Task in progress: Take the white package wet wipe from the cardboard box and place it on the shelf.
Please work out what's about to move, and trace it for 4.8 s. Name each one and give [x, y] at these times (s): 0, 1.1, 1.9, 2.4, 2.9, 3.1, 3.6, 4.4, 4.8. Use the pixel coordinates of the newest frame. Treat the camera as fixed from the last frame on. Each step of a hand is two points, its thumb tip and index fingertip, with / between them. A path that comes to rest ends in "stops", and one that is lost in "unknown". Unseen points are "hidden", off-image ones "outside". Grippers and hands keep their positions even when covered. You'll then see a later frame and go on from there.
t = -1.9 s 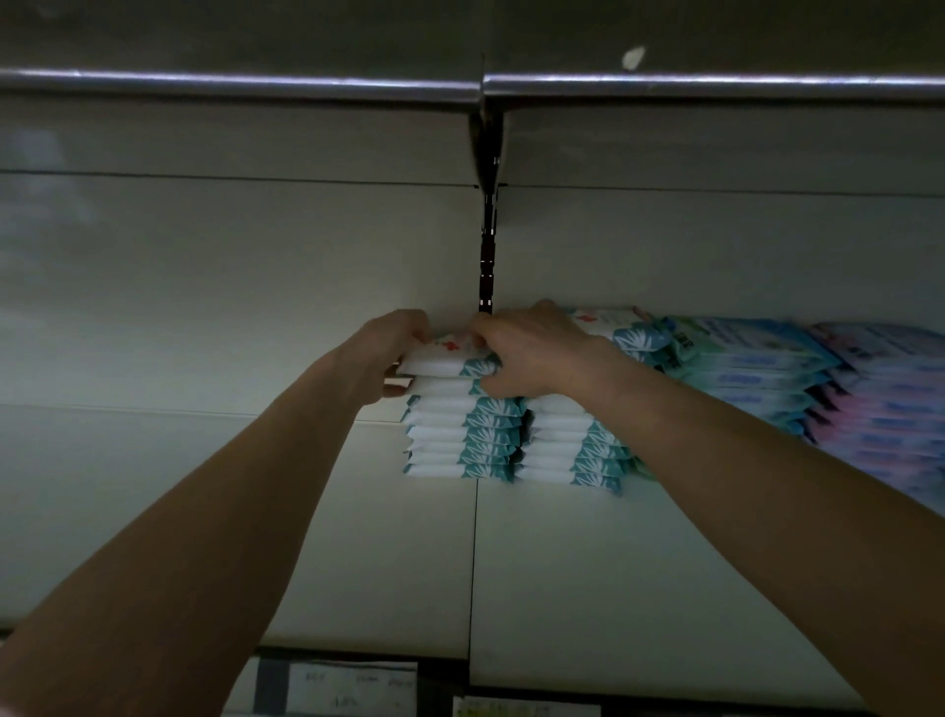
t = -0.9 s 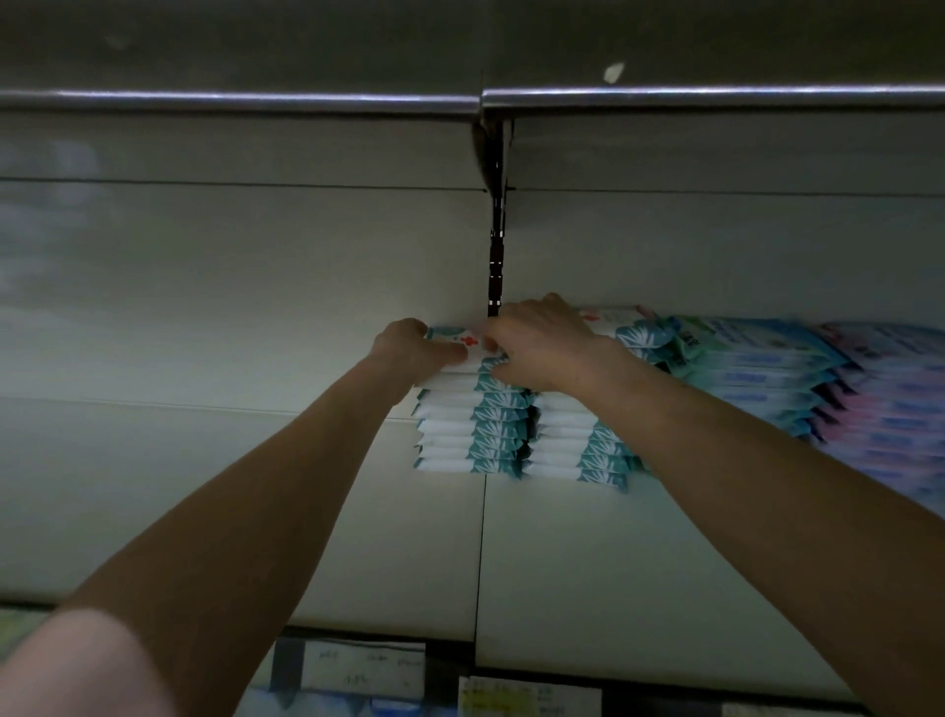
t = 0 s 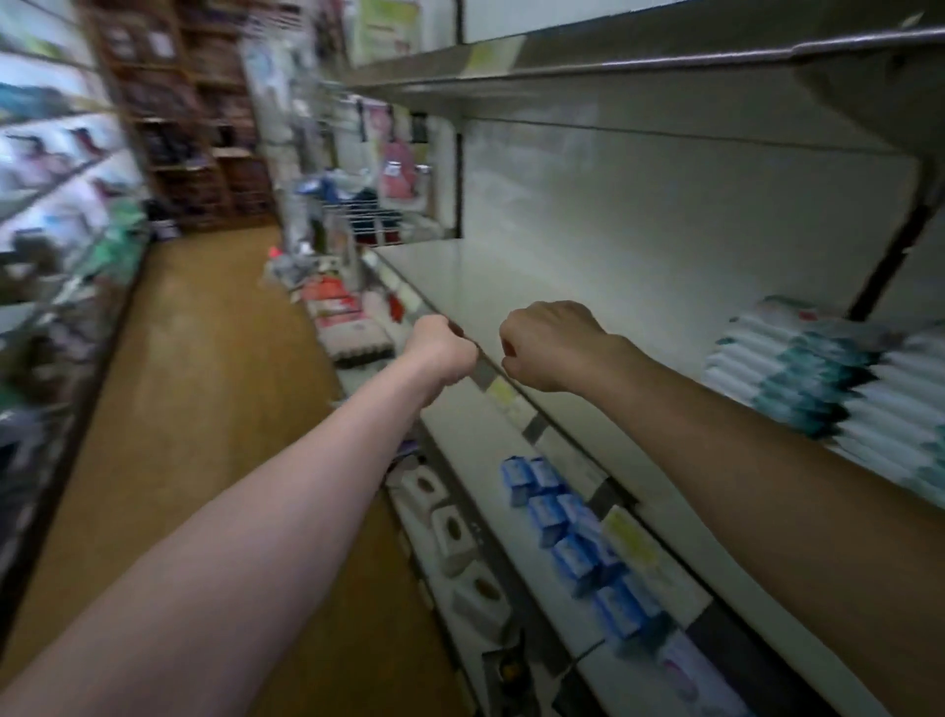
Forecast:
white and teal wet wipe pack: hidden hidden outside outside outside outside outside outside [99, 522]
white and teal wet wipe pack: hidden hidden outside outside outside outside outside outside [179, 493]
left hand: [473, 346]/[469, 341] outside outside outside outside outside outside outside [115, 481]/[155, 483]
right hand: [516, 345]/[515, 352] outside outside outside outside outside outside outside [237, 471]/[235, 471]

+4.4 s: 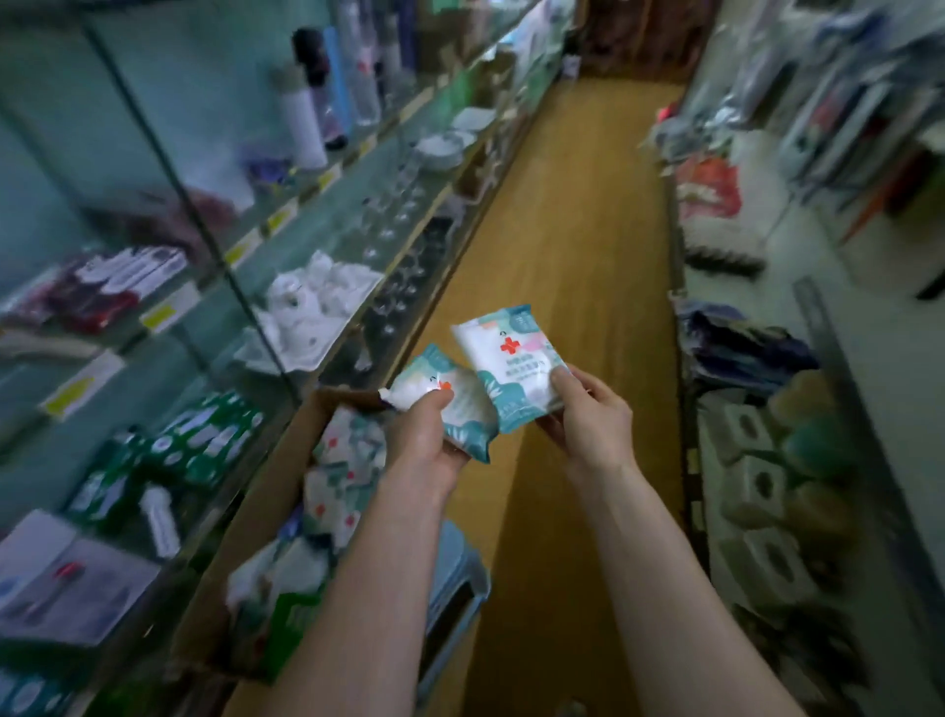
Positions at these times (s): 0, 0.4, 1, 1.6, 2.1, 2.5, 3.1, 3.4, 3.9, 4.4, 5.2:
white and teal wet wipe pack: [443, 402] [850, 303] outside outside outside outside outside outside outside outside outside
white and teal wet wipe pack: [511, 365] [862, 322] outside outside hidden hidden hidden hidden hidden hidden hidden
left hand: [456, 396]/[449, 388] [823, 283]/[815, 301] outside outside outside outside outside outside outside outside outside
right hand: [553, 372]/[549, 368] [941, 332]/[920, 330] outside outside unknown

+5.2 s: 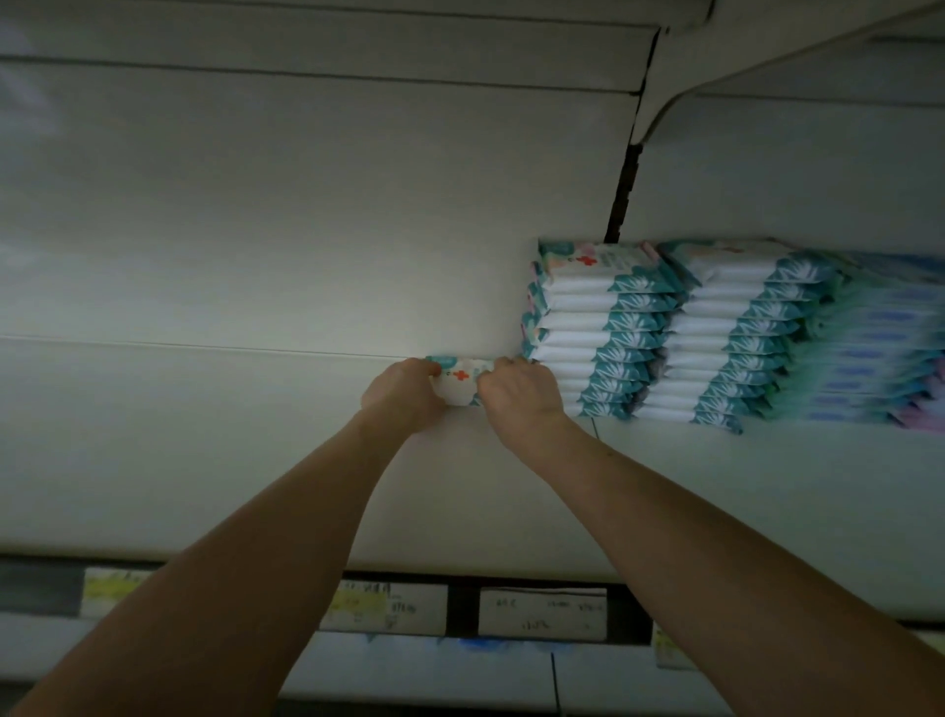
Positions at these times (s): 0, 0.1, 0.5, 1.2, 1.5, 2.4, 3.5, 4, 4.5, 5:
white and teal wet wipe pack: [465, 380] [465, 380] [454, 383] [468, 400] stops
left hand: [443, 392]/[435, 363] [442, 390]/[436, 362] [422, 392]/[419, 363] [208, 500]/[189, 474] outside unknown
right hand: [492, 419]/[492, 406] [501, 474]/[496, 442] [506, 444]/[500, 415] [261, 468]/[255, 463] outside unknown

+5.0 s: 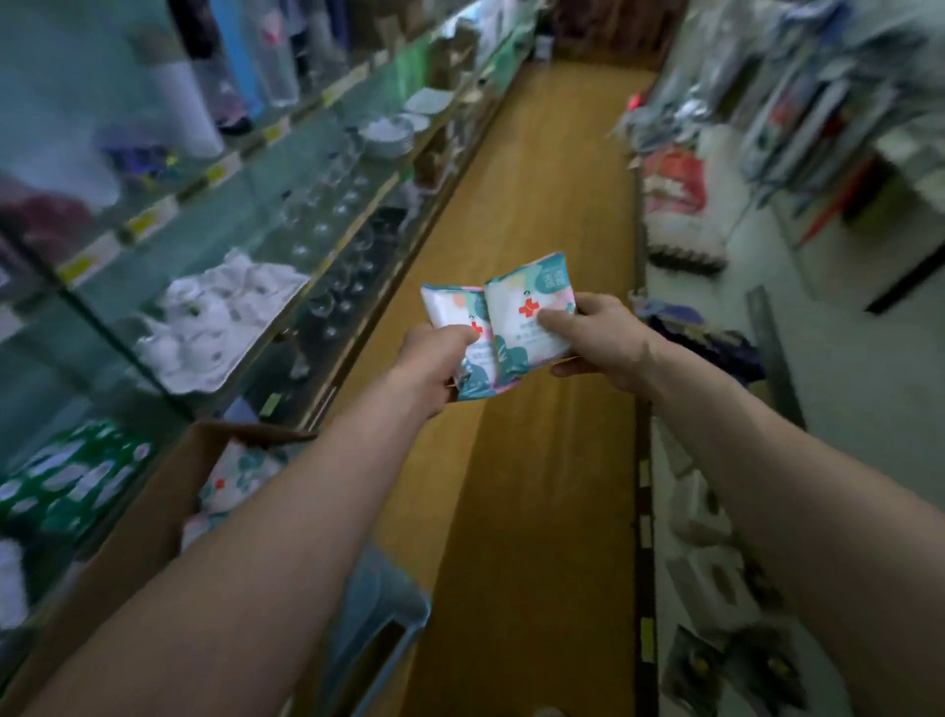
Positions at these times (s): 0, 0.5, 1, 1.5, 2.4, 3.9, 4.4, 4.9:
white and teal wet wipe pack: [530, 315] outside outside outside outside outside stops
white and teal wet wipe pack: [461, 340] [865, 264] outside outside outside outside outside outside
left hand: [476, 344]/[477, 334] [867, 268]/[867, 271] outside outside outside outside outside outside
right hand: [537, 311]/[534, 310] outside outside outside outside outside outside outside

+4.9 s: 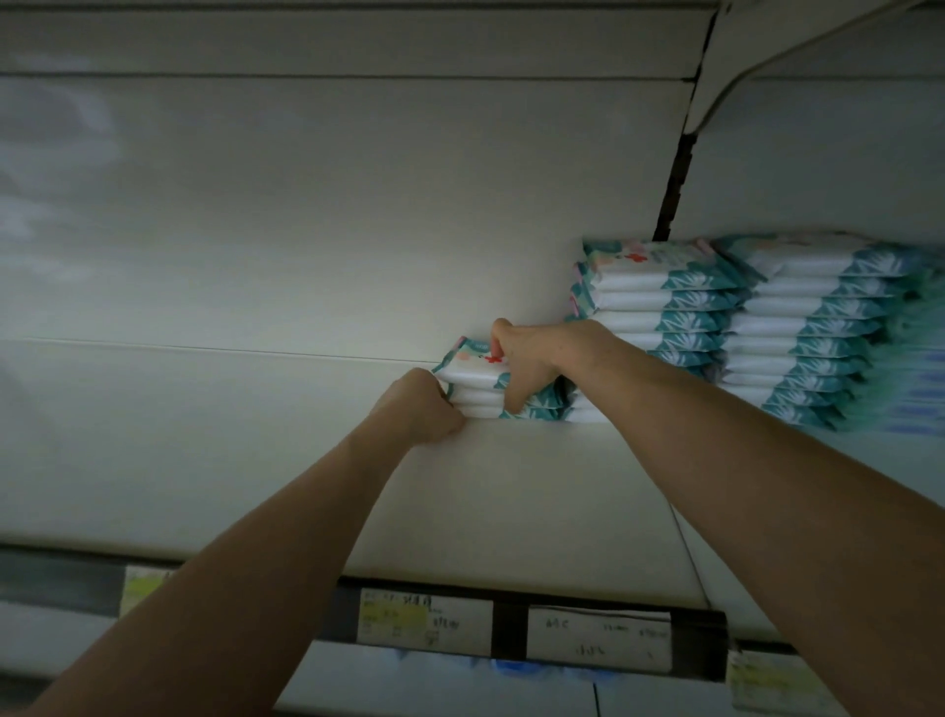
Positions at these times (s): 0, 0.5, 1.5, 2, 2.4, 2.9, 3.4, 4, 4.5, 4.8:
white and teal wet wipe pack: [481, 367] [477, 361] [490, 373] [488, 369] [484, 369] [509, 387] [542, 412] stops
left hand: [453, 416]/[444, 421] [430, 403]/[431, 413] [477, 398]/[442, 367] [444, 407]/[445, 373] [461, 396]/[448, 366] [375, 405]/[351, 375] outside unknown
right hand: [510, 415]/[500, 349] [503, 402]/[490, 350] [512, 405]/[504, 350] [524, 386]/[503, 337] [508, 386]/[496, 342] [411, 387]/[417, 387] outside unknown

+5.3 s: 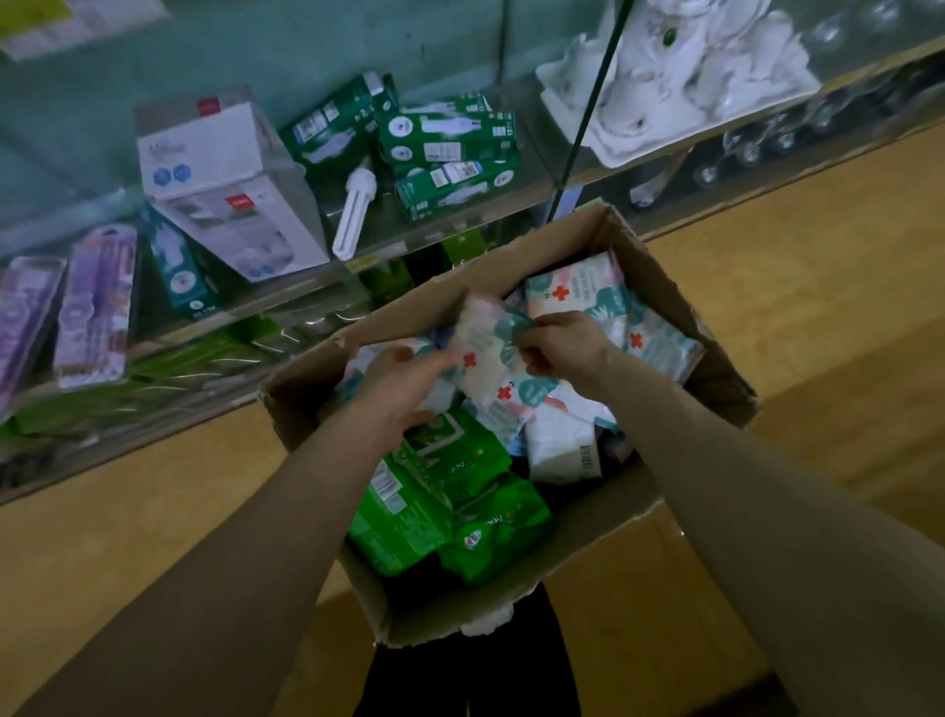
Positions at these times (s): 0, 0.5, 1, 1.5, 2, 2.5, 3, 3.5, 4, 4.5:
white and teal wet wipe pack: [487, 352] [442, 360] [441, 360] [556, 396] hidden hidden hidden hidden hidden hidden
white and teal wet wipe pack: [514, 399] [508, 389] [506, 350] [789, 373] hidden hidden hidden hidden hidden hidden
left hand: [454, 350]/[435, 352] [441, 353]/[423, 348] [438, 358]/[430, 345] [555, 394]/[550, 379] unknown
right hand: [516, 343]/[517, 347] [521, 408]/[530, 409] [502, 377]/[507, 393] [819, 414]/[804, 406] unknown

